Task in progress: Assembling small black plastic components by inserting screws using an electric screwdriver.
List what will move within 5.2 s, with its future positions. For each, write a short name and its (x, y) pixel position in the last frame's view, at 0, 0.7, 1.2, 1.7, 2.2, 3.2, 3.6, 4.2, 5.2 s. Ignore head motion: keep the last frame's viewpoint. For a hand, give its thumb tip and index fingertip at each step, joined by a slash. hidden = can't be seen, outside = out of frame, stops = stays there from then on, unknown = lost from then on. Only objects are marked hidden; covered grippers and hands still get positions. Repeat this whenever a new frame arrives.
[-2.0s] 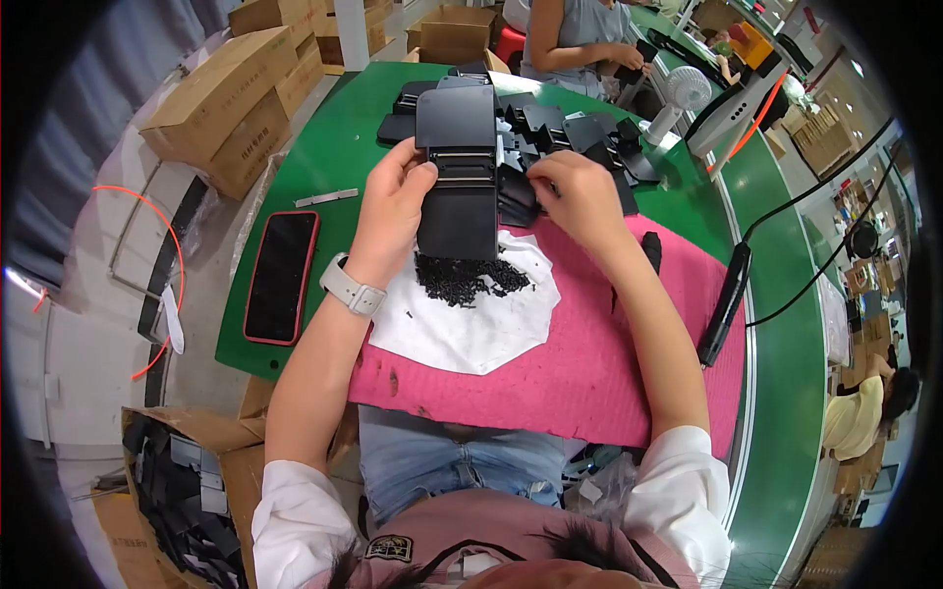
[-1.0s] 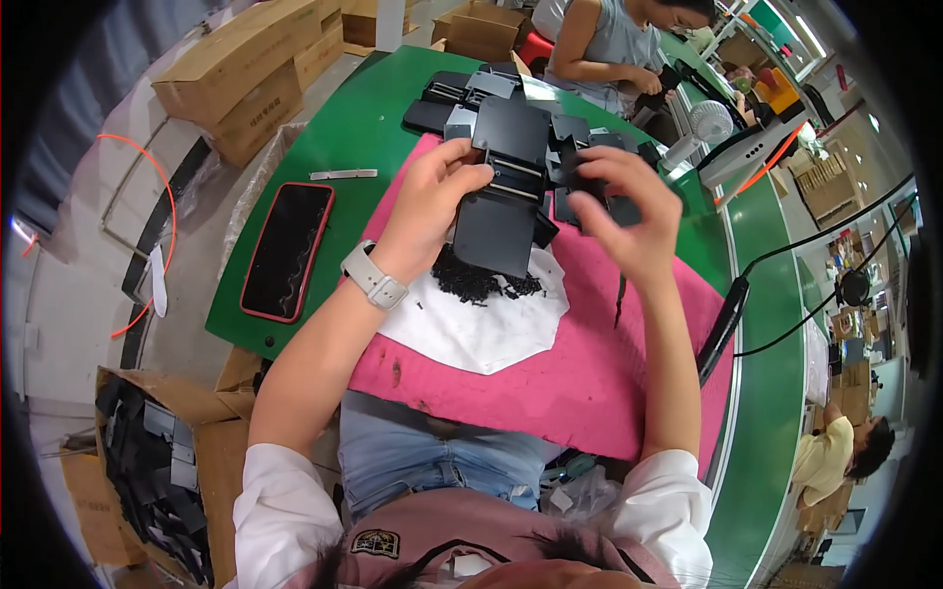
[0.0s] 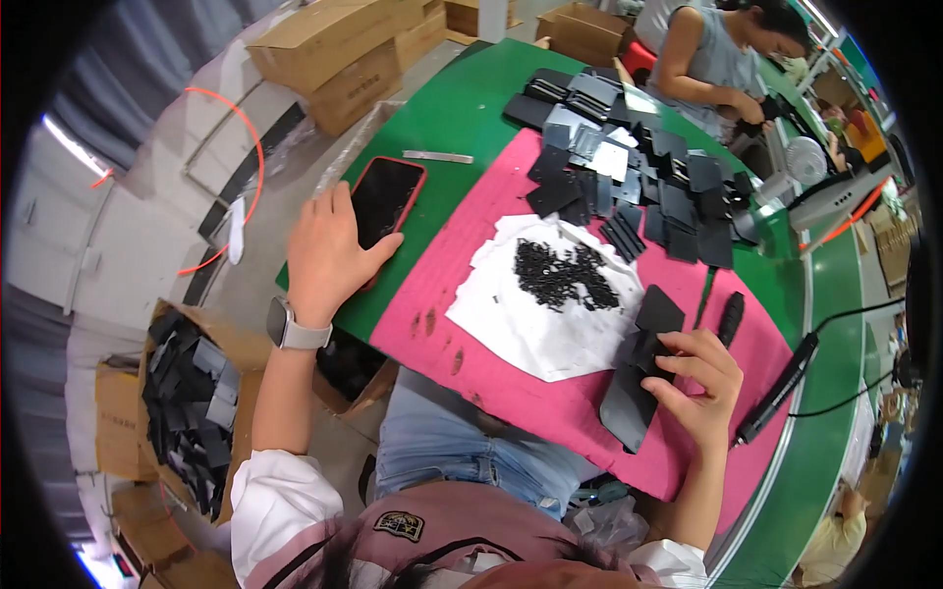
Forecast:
black hinged plastic stand: (642, 365) (624, 372) (617, 373) (617, 373) (617, 373) (617, 373) (617, 373) (634, 372) (631, 372)
small black cover plate: (650, 358) (630, 367) (632, 377) (632, 377) (632, 377) (632, 377) (632, 377) (632, 377) (639, 373)
black electric screwdriver: (778, 387) (778, 387) (778, 387) (781, 383) (789, 395) (748, 367) (745, 372) (766, 339) (723, 352)
left hand: (389, 234)/(353, 182) (526, 280)/(526, 245) (570, 273)/(567, 270) (581, 280)/(565, 266) (637, 244)/(629, 263) (667, 342)/(670, 344) (662, 364)/(671, 358) (631, 333)/(610, 299) (631, 367)/(624, 337)
right hand: (646, 385)/(667, 362) (642, 395)/(664, 364) (802, 406)/(805, 399) (785, 371)/(799, 370) (808, 387)/(820, 344) (850, 423)/(846, 379) (848, 440)/(845, 391) (832, 438)/(818, 362) (783, 395)/(773, 356)

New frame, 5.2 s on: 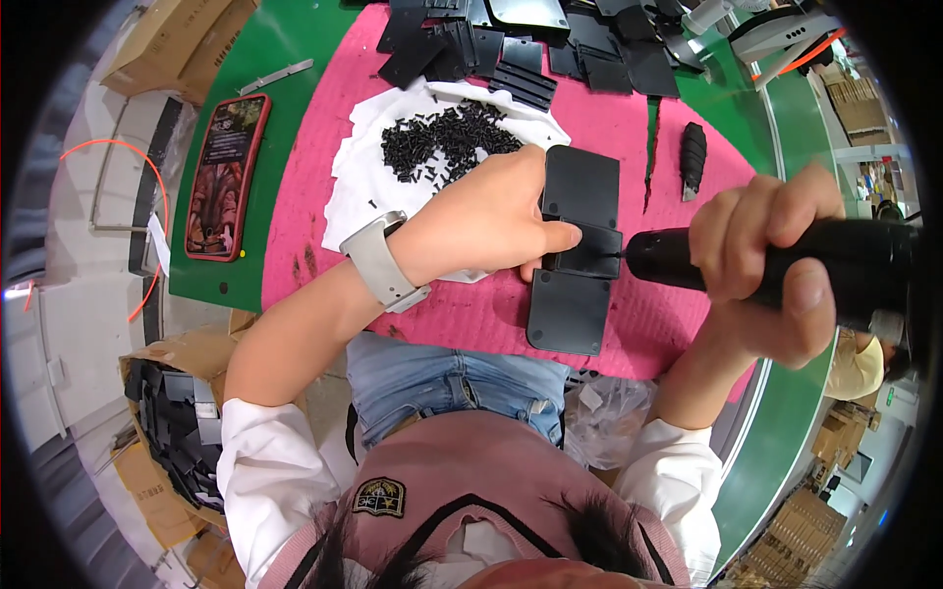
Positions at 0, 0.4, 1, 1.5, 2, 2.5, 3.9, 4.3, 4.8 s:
black hinged plastic stand: (578, 249) (579, 249) (579, 249) (579, 249) (579, 249) (566, 244) (600, 227) (578, 252) (447, 275)
small black cover plate: (588, 249) (586, 250) (586, 250) (586, 250) (576, 244) (569, 240) (610, 234) (628, 317) hidden
black electric screwdriver: (774, 265) (796, 265) (758, 287) (777, 284) (777, 268) (771, 254) (735, 215) (755, 217) (755, 217)
left hand: (578, 241)/(559, 203) (575, 196)/(542, 166) (565, 121)/(624, 166) (600, 219)/(602, 218) (578, 268)/(566, 250) (570, 242)/(553, 191) (581, 242)/(600, 173) (551, 311)/(428, 257) (344, 354)/(373, 311)
right hand: (816, 280)/(784, 211) (896, 320)/(877, 224) (848, 422)/(858, 301) (867, 394)/(880, 295) (887, 321)/(870, 224) (847, 288)/(788, 170) (753, 219)/(779, 206) (599, 292)/(623, 224) (714, 253)/(641, 181)

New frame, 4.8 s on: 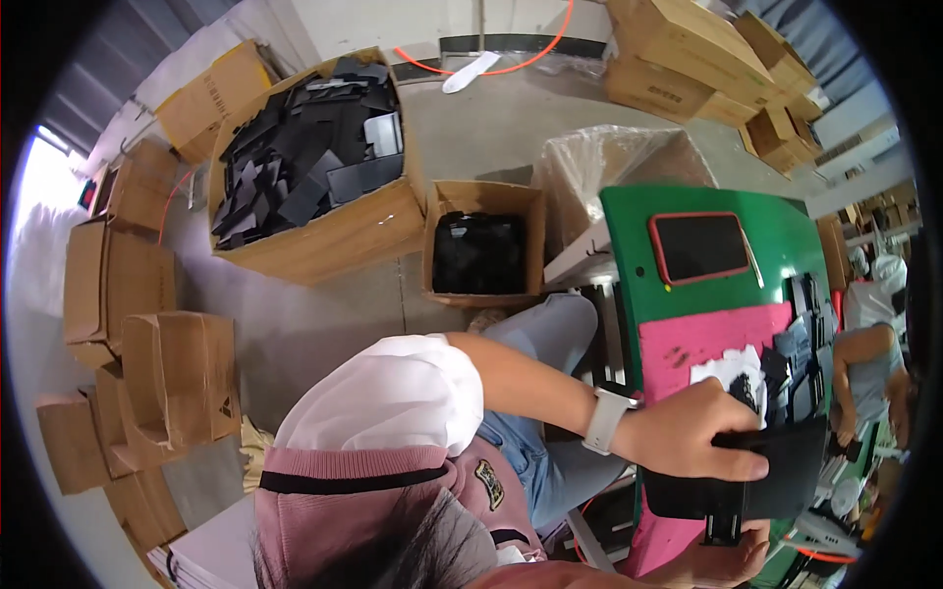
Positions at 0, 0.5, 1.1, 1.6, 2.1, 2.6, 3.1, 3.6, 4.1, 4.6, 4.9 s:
black hinged plastic stand: (737, 474) (335, 127) hidden hidden hidden hidden hidden hidden hidden hidden hidden
black hinged plastic stand: hidden hidden hidden (807, 451) (826, 460) (777, 451) (772, 442) (767, 462) (751, 484) (718, 501) (718, 501)
small black cover plate: hidden hidden hidden hidden hidden (775, 457) (783, 487) (774, 467) (755, 485) (722, 507) (722, 507)
left hand: (756, 473)/(720, 450) (296, 126)/(312, 140) (327, 145)/(320, 131) (706, 201)/(725, 177) (809, 442)/(816, 411) (795, 444)/(803, 431) (794, 430)/(791, 424) (793, 443)/(785, 443) (781, 456)/(776, 452) (735, 414)/(744, 406) (751, 411)/(755, 408)
right hand: (750, 558)/(753, 515) (684, 447)/(695, 427) (696, 463)/(698, 456) (800, 453)/(823, 458) (813, 456)/(840, 470) (765, 471)/(787, 447) (778, 485)/(787, 478) (759, 494)/(779, 482) (736, 503)/(759, 499) (728, 546)/(744, 541) (728, 582)/outside

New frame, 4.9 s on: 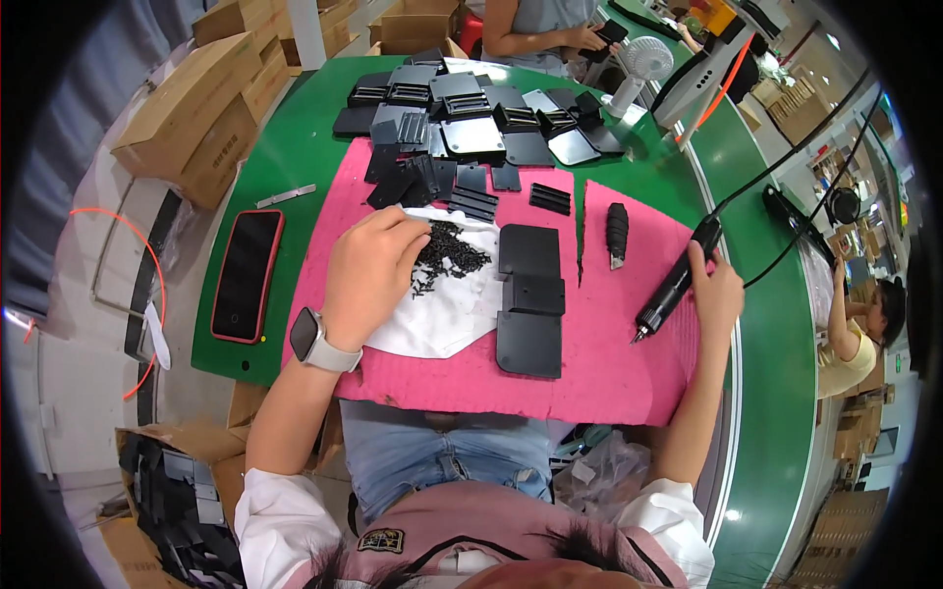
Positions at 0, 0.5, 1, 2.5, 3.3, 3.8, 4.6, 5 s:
black electric screwdriver: (678, 280) (668, 264) (693, 245) (668, 262) (694, 241) (683, 226) (684, 257) (680, 280)
left hand: (422, 240)/(422, 233) (414, 226)/(411, 221) (416, 217)/(414, 217) (504, 303)/(512, 299) (511, 289)/(503, 258) (517, 292)/(509, 274) (497, 272)/(500, 259) (507, 294)/(519, 274)
right hand: (694, 244)/(711, 256) (678, 233)/(665, 230) (689, 240)/(672, 189) (756, 233)/(722, 181) (691, 231)/(668, 189) (635, 220)/(621, 200) (708, 254)/(680, 199) (770, 310)/(736, 241)

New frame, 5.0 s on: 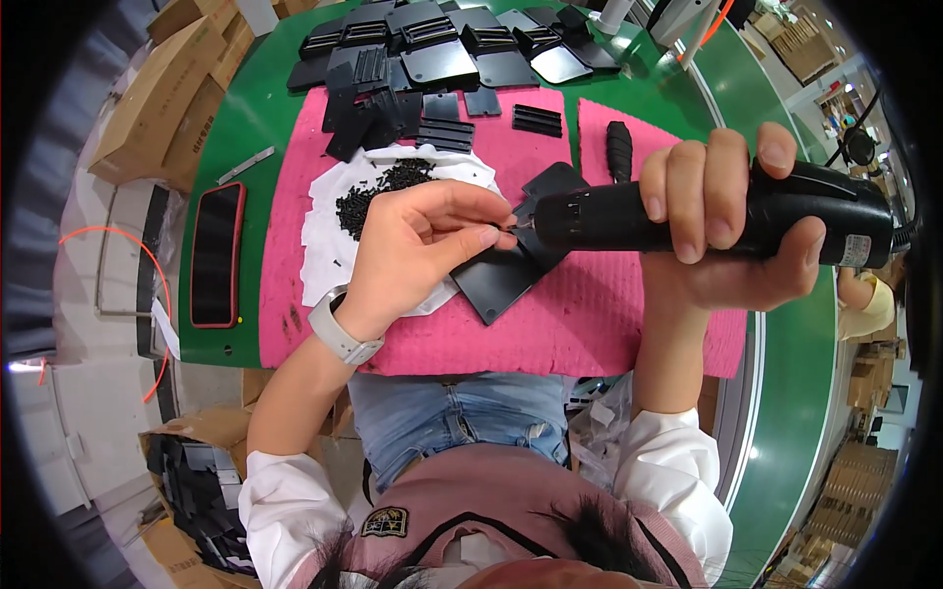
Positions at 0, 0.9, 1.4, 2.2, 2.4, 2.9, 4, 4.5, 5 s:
black electric screwdriver: (707, 214) (683, 198) (686, 142) (645, 99) (658, 116) (699, 193) hidden hidden hidden
black hinged plastic stand: (528, 243) (528, 243) (528, 243) (533, 245) (533, 243) (535, 239) (460, 236) (222, 440) (231, 540)
left hand: (489, 236)/(502, 210) (495, 240)/(498, 200) (489, 219)/(491, 201) (495, 230)/(497, 209) (494, 228)/(496, 212) (379, 190)/(373, 186) (409, 346)/(342, 261) (203, 455)/(193, 452) (240, 544)/(248, 558)
right hand: (824, 264)/(782, 163) (780, 184)/(732, 114) (695, 115)/(647, 73) (545, 105)/(542, 91) (552, 123)/(543, 83) (683, 183)/(718, 133) (437, 312)/(420, 263) (367, 293)/(360, 285) (355, 334)/(360, 325)

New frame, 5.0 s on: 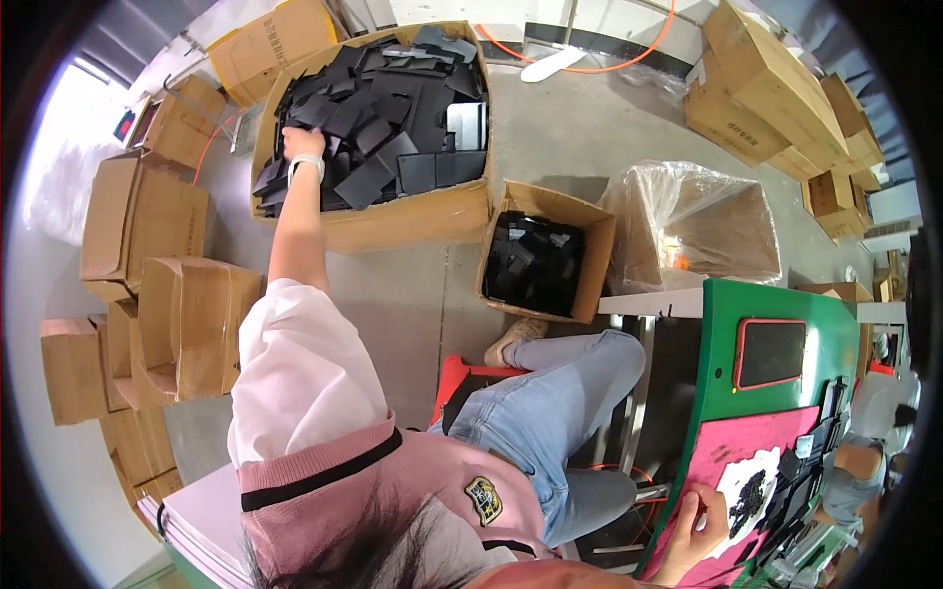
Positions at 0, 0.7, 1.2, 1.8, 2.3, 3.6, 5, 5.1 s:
black hinged plastic stand: hidden hidden (787, 511) (789, 513) (775, 537) (762, 556) (717, 570) (717, 570)
small black cover plate: hidden hidden hidden hidden hidden (764, 559) (719, 573) (719, 573)
left hand: (312, 125)/(292, 132) (419, 77)/(409, 69) (806, 369)/(811, 366) (794, 534)/(793, 534) (793, 525)/(783, 521) (775, 549)/(775, 538) (742, 555)/(740, 550) (735, 564)/(731, 560)
right hand: (695, 493)/(696, 492) (767, 529)/(774, 526) (769, 515)/(792, 509) (770, 520)/(794, 518) (737, 553)/(754, 552) (745, 561)/(758, 566) outside outside

